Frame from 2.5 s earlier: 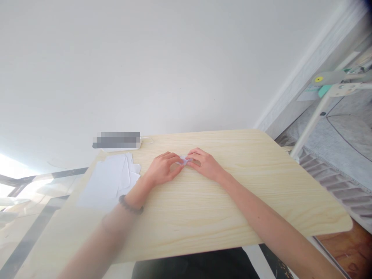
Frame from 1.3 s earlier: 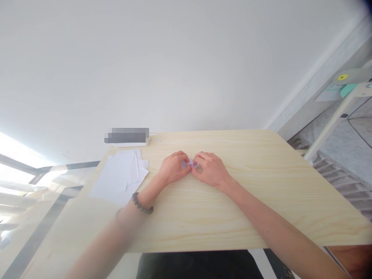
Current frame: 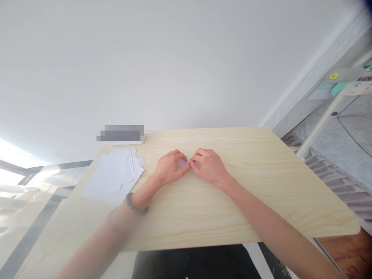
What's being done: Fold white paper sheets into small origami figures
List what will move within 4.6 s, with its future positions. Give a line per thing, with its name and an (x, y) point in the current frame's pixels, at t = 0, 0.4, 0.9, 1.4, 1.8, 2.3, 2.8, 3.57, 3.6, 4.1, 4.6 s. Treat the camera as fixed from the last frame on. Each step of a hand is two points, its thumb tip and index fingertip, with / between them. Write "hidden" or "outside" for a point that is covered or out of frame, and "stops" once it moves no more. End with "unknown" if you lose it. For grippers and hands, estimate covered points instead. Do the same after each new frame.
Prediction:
small white origami boat: (185, 163) (188, 165) (188, 162) (189, 159) (191, 159) (189, 161) (189, 157) (248, 132) (249, 132) (260, 133) (258, 132)
left hand: (189, 164)/(188, 163) (189, 167)/(188, 164) (189, 162)/(187, 160) (181, 160)/(181, 158) (180, 158)/(181, 157) (181, 157)/(183, 159) (181, 159)/(181, 153) (197, 157)/(199, 151) stops
right hand: (192, 162)/(192, 164) (193, 166)/(191, 165) (194, 162)/(192, 161) (198, 160)/(198, 157) (201, 157)/(198, 156) (199, 157)/(197, 160) (202, 154)/(199, 156) (259, 131)/(256, 130) (260, 131)/(258, 130) (270, 132)/(269, 128) (234, 139)/(231, 137)

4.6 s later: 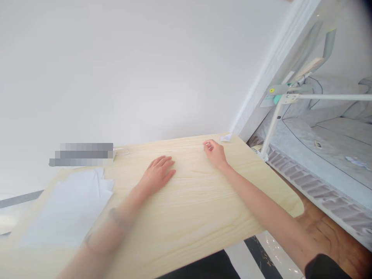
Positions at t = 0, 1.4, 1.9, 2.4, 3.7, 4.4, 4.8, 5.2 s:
white paper sheet: hidden (87, 201) (80, 194) (140, 171) (162, 171) (163, 177) (161, 174) (158, 177)
left hand: (173, 172)/(175, 163) (83, 186)/(82, 184) (67, 183)/(73, 176) (141, 169)/(147, 169) (152, 173)/(155, 169) (138, 162)/(152, 166) (149, 172)/(151, 165) (148, 168)/(150, 167)
right hand: (206, 147)/(203, 145) (168, 168)/(164, 171) (168, 168)/(164, 171) (167, 162)/(164, 165) (169, 167)/(166, 165) (174, 167)/(164, 165) (174, 160)/(165, 160) (167, 170)/(164, 167)

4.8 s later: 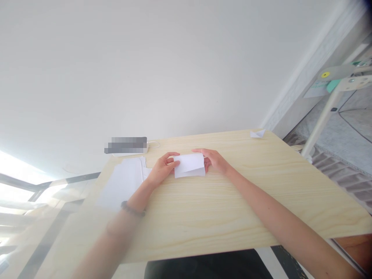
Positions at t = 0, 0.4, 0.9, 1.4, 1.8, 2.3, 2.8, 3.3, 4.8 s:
white paper sheet: (189, 165) (187, 168) (188, 168) (187, 169) (187, 169) (187, 169) (187, 170) (187, 173) (188, 177)
left hand: (180, 162)/(180, 156) (178, 159)/(179, 158) (181, 162)/(179, 160) (181, 162)/(181, 160) (181, 162)/(181, 160) (181, 162)/(181, 161) (182, 162)/(182, 161) (184, 163)/(183, 165) (185, 165)/(185, 167)
right hand: (202, 152)/(192, 153) (196, 161)/(192, 159) (193, 160)/(192, 161) (194, 161)/(191, 161) (194, 161)/(191, 161) (194, 161)/(191, 161) (194, 162)/(191, 162) (193, 164)/(190, 165) (190, 165)/(188, 168)

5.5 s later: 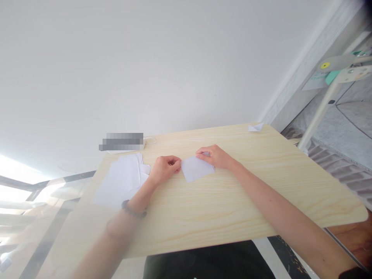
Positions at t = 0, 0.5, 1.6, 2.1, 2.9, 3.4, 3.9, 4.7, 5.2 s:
white paper sheet: (197, 168) (190, 169) (191, 167) (189, 169) (187, 168) (186, 171) (186, 170) (190, 165) (186, 164)
left hand: (180, 163)/(181, 166) (177, 156)/(181, 166) (177, 155)/(182, 164) (182, 161)/(182, 162) (182, 160)/(182, 160) (183, 161)/(183, 162) (181, 160)/(182, 160) (177, 156)/(179, 153) (184, 153)/(184, 155)
right hand: (200, 155)/(198, 159) (192, 158)/(190, 162) (194, 156)/(192, 160) (192, 158)/(190, 160) (199, 155)/(196, 159) (193, 159)/(192, 162) (192, 158)/(190, 161) (197, 153)/(196, 157) (194, 153)/(192, 155)

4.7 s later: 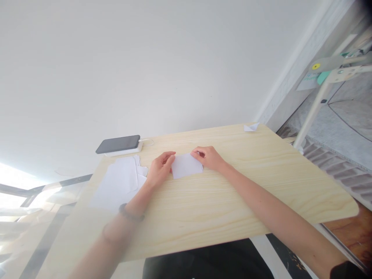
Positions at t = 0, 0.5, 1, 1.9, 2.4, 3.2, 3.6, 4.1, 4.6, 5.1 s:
white paper sheet: (187, 166) (183, 165) (189, 167) (183, 172) (193, 166) (187, 166) (186, 165) stops
left hand: (174, 157)/(176, 154) (181, 154)/(181, 156) (179, 158)/(179, 160) (181, 161)/(182, 163) (178, 160)/(182, 160) (178, 158)/(177, 161) (177, 157)/(177, 160) (180, 162)/(183, 157) stops
right hand: (194, 154)/(193, 158) (191, 154)/(189, 156) (195, 154)/(194, 158) (190, 160)/(189, 164) (198, 155)/(197, 158) (197, 154)/(194, 157) (197, 153)/(194, 157) (193, 157)/(192, 155) (191, 159)/(184, 157) (192, 158)/(184, 158)

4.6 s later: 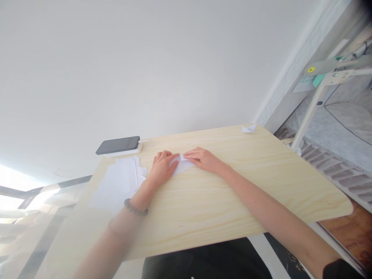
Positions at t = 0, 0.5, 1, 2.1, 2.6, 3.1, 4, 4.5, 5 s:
white paper sheet: (183, 164) (182, 164) (182, 164) (182, 172) (182, 178) (183, 179) (183, 178) stops
left hand: (178, 162)/(180, 154) (178, 162)/(181, 155) (178, 161)/(182, 156) (181, 163)/(179, 161) (184, 164)/(183, 166) (183, 165)/(184, 168) (182, 164)/(182, 168) (182, 164)/(181, 172) (181, 164)/(179, 172)
right hand: (190, 159)/(183, 158) (191, 159)/(183, 158) (193, 159)/(185, 160) (189, 160)/(188, 161) (188, 164)/(187, 166) (188, 165)/(188, 168) (191, 163)/(192, 167) (188, 164)/(188, 167) (189, 162)/(189, 166)

